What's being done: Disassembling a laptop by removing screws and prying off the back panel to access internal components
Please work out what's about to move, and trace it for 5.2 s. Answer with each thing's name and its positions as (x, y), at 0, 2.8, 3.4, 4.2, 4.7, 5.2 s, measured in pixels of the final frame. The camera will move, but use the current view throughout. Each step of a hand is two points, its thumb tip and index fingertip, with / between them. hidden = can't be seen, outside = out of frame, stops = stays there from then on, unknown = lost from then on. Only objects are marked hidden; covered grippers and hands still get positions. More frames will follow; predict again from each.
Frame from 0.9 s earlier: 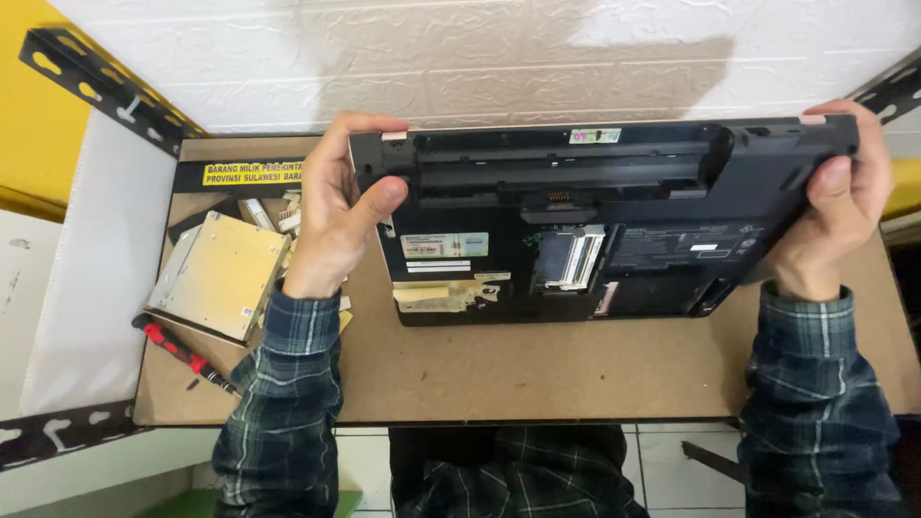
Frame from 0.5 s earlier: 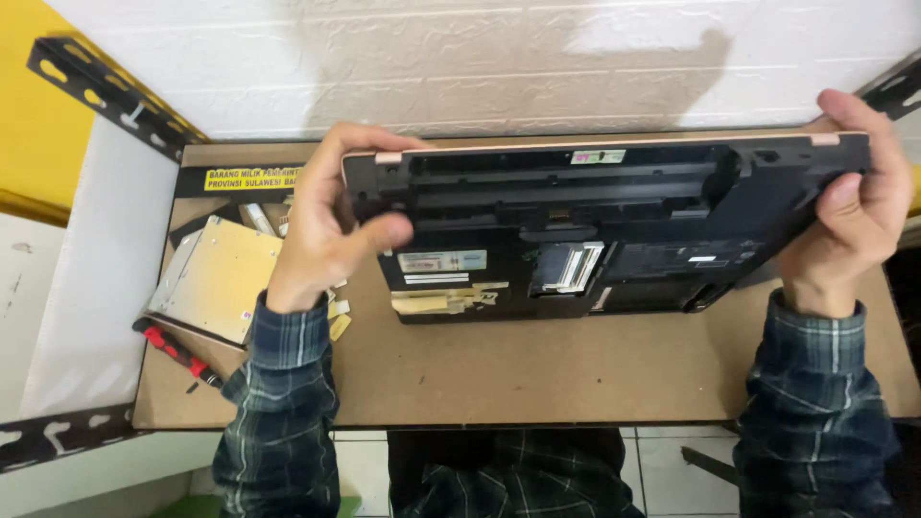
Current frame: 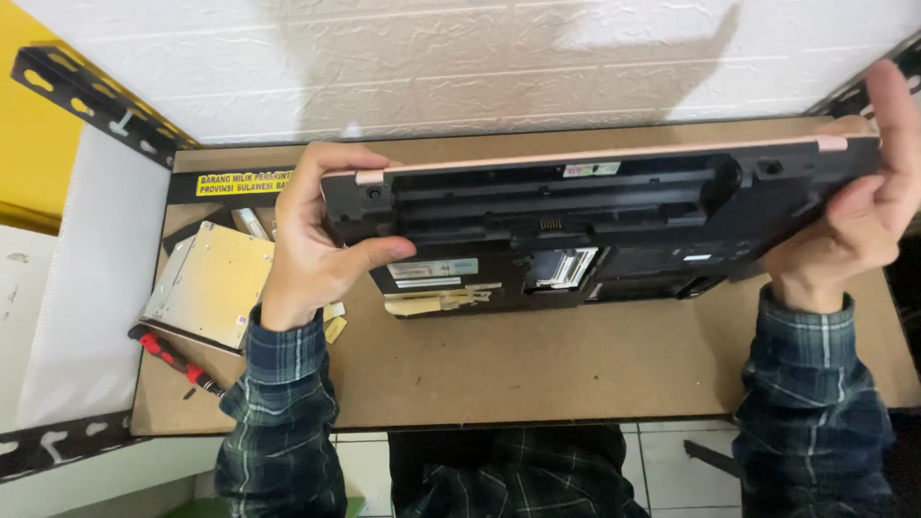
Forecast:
black laptop with pink trim: (583, 233) (581, 233) (582, 232) (589, 224) (567, 253) (557, 248)
left hand: (415, 242)/(377, 163) (408, 246)/(371, 175) (400, 235)/(376, 173) (415, 254)/(398, 199) (416, 246)/(411, 198) (408, 272)/(425, 211)
right hand: (861, 182)/(888, 67) (804, 203)/(815, 132) (793, 209)/(820, 130) (772, 193)/(810, 128) (710, 170)/(729, 137) (674, 163)/(664, 159)

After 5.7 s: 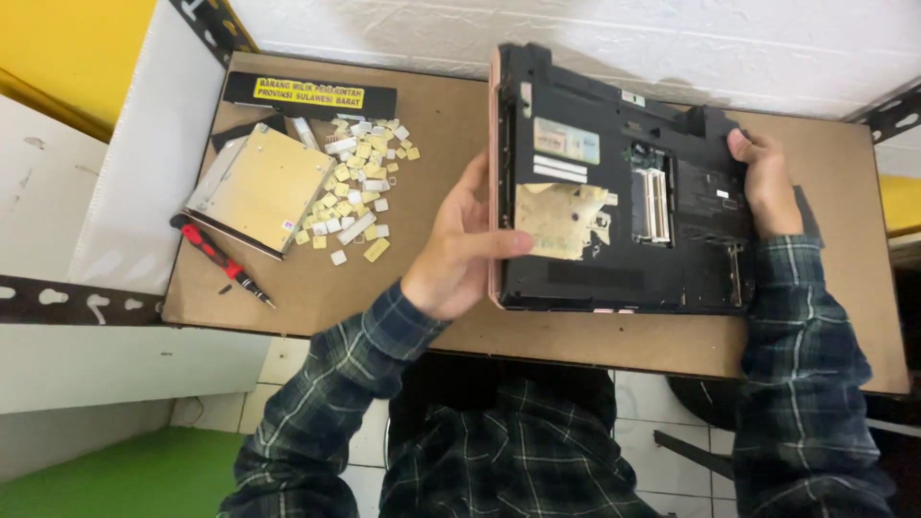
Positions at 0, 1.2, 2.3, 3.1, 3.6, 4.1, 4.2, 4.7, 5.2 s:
black laptop with pink trim: (626, 194) (625, 210) (609, 188) (609, 193) (601, 198) (596, 199) stops
left hand: (527, 245)/(517, 152) (500, 257)/(506, 182) (473, 236)/(482, 172) (448, 207)/(426, 186) (516, 262)/(516, 259) (520, 261)/(520, 253) (536, 269)/(533, 254) (532, 264)/(538, 254) (530, 260)/(537, 251)
right hand: (732, 132)/(711, 139) (727, 159)/(721, 161) (624, 298)/(633, 253) (626, 269)/(618, 249) (612, 276)/(605, 258) (606, 268)/(602, 261) (605, 266)/(600, 260) (588, 265)/(587, 258) (684, 273)/(675, 251)

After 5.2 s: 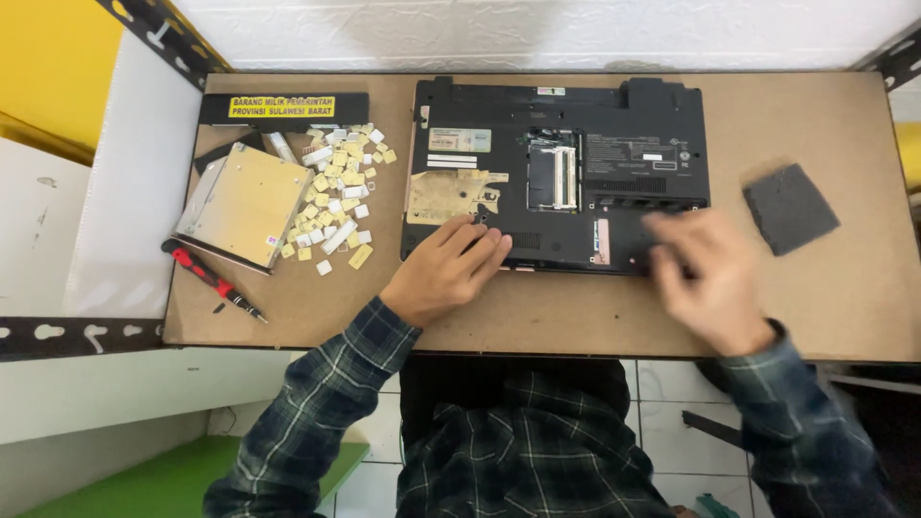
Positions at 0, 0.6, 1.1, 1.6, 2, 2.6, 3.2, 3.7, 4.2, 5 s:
left hand: (502, 251)/(508, 240) (494, 240)/(507, 237) (486, 255)/(501, 243) (423, 245)/(400, 245) (429, 250)/(401, 248) (419, 264)/(420, 226) (417, 253)/(419, 225) (445, 250)/(445, 242) (473, 262)/(469, 240) (516, 269)/(510, 211)
right hand: (665, 250)/(655, 227) (693, 246)/(699, 244) (691, 246)/(710, 261) (694, 242)/(695, 227) (686, 247)/(696, 224) (693, 241)/(707, 216) (551, 259)/(547, 235) (498, 250)/(488, 239) (502, 263)/(495, 247) (639, 137)/(652, 180)

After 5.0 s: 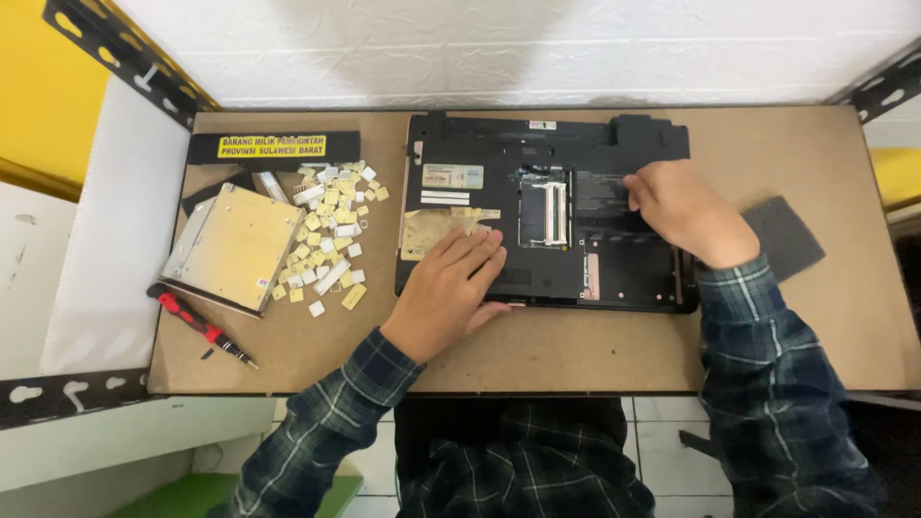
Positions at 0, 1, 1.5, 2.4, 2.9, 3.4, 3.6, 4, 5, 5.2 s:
red and black screwdriver: (202, 325) (202, 325) (202, 325) (202, 325) (202, 328) (270, 278) (454, 219) (459, 206) (375, 177) (366, 180)
left hand: (512, 308)/(504, 251) (458, 200)/(427, 149) (447, 216)/(424, 176) (439, 235)/(406, 160) (205, 321)/(177, 313) (330, 309)/(292, 254) (495, 236)/(484, 222) (490, 231)/(484, 186) (423, 207)/(402, 187) (423, 223)/(387, 188)
right hand: (628, 175)/(642, 216) (649, 178)/(663, 218) (664, 169)/(676, 210) (649, 180)/(670, 211) (646, 180)/(671, 209) (647, 180)/(672, 215) (648, 180)/(674, 213) (670, 165)/(688, 202) (462, 184)/(478, 200) (433, 177)/(442, 183)

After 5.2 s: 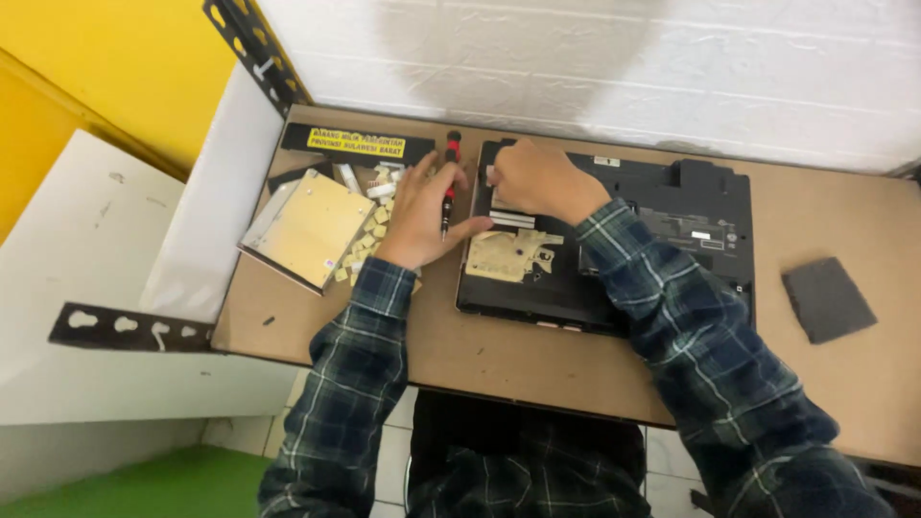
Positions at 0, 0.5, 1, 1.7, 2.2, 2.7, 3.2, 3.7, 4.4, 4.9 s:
red and black screwdriver: (449, 183) (442, 188) (454, 189) (447, 205) (448, 194) (451, 190) (453, 188) (465, 288) (462, 296) (466, 300)
left hand: (493, 229)/(464, 193) (490, 227)/(458, 192) (499, 218)/(470, 193) (492, 245)/(463, 210) (499, 236)/(464, 200) (496, 235)/(464, 198) (494, 235)/(463, 201) (487, 329)/(499, 280) (481, 316)/(494, 301) (481, 316)/(488, 302)
right hand: (504, 189)/(509, 196) (493, 180)/(504, 194) (512, 209)/(535, 170) (505, 208)/(531, 169) (501, 265)/(524, 170) (490, 289)/(495, 307) (490, 305)/(493, 313) (512, 330)/(510, 282) (509, 322)/(510, 294) (511, 320)/(511, 295)

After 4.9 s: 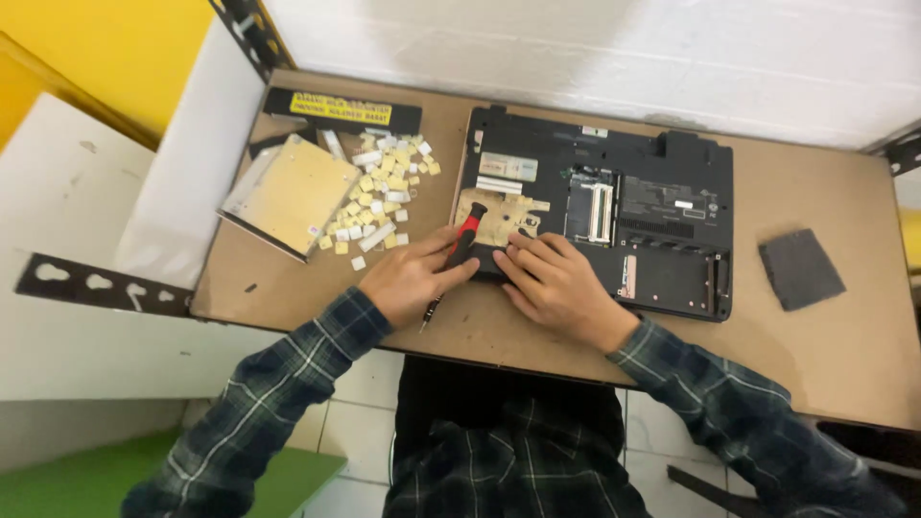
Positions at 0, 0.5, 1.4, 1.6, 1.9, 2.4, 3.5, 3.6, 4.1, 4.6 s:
black laptop with pink trim: (593, 213) (595, 209) (672, 163) (683, 174) (676, 192) (678, 195) (685, 202) (688, 198) (672, 190) (645, 193)
red and black screwdriver: (453, 260) (462, 108) (422, 80) (455, 93) (451, 113) (453, 111) (455, 117) (456, 115) (460, 144) (468, 101)
left hand: (468, 280)/(476, 267) (514, 140)/(491, 112) (521, 118)/(456, 61) (524, 142)/(497, 74) (518, 178)/(493, 112) (474, 141)/(494, 98) (506, 166)/(484, 116) (506, 163)/(483, 114) (511, 181)/(488, 128) (518, 88)/(471, 124)
right hand: (498, 285)/(498, 260) (702, 140)/(725, 150) (881, 143)/outside (890, 182)/outside (897, 213)/(920, 156) (897, 225)/outside (919, 218)/(909, 174) outside/(895, 185) (881, 213)/(905, 160) (842, 117)/(809, 157)

